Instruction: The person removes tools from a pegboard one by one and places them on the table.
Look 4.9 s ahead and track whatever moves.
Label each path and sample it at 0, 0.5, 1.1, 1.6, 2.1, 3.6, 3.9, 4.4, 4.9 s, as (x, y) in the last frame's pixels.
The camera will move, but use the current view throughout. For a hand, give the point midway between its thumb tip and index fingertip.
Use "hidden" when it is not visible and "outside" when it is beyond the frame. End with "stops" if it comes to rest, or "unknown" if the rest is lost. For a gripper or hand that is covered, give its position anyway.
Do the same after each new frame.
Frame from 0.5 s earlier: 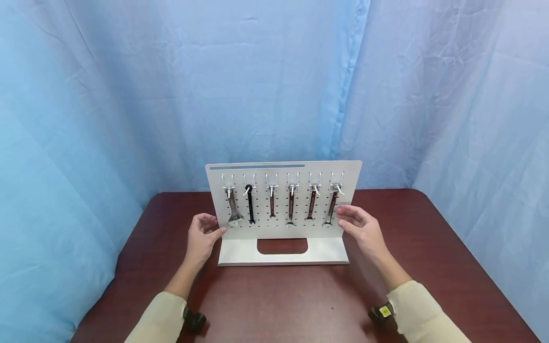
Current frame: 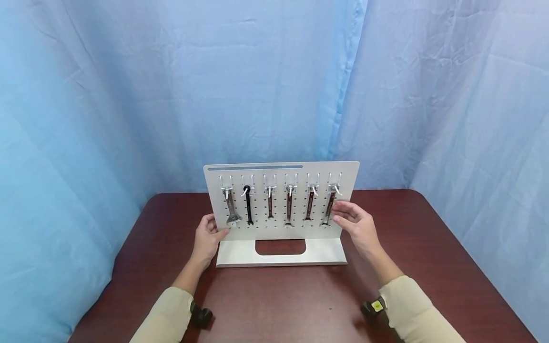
large silver combination wrench: (330, 206) (325, 207) (330, 217) (336, 220) (338, 225) (366, 243) stops
right hand: (338, 209) (331, 209) (332, 210) (337, 214) (340, 218) (366, 236) (366, 238) (366, 240) (366, 232)

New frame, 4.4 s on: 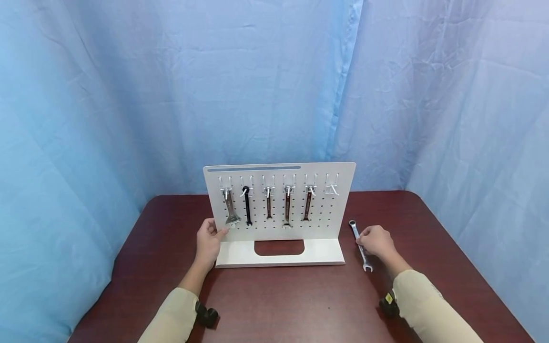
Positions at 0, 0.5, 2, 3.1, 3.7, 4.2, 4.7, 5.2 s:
medium silver combination wrench: (308, 204) (308, 204) (305, 206) (314, 217) (316, 218) (318, 221) (345, 235) (368, 238)
right hand: (364, 240) (363, 232) (310, 207) (317, 213) (320, 216) (322, 220) (347, 230) (370, 233)

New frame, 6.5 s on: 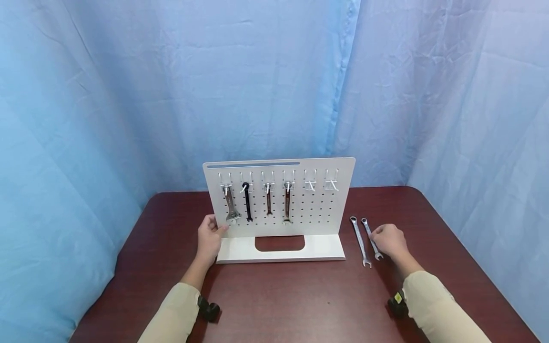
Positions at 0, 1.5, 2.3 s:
right hand: (375, 237) (323, 212) (294, 203)

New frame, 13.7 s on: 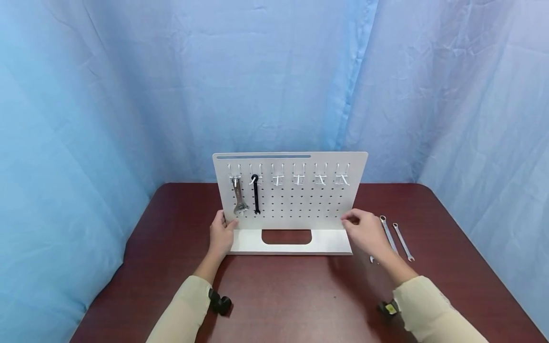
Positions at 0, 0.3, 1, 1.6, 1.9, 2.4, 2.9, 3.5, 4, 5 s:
dark purple wrench: (256, 194) (256, 194) (256, 194) (253, 195) (250, 200) (250, 204) (248, 207) (249, 210) (263, 219) (315, 233)
right hand: (347, 219) (312, 220) (269, 202) (259, 200) (255, 200) (255, 204) (253, 207) (254, 211) (267, 218) (318, 230)

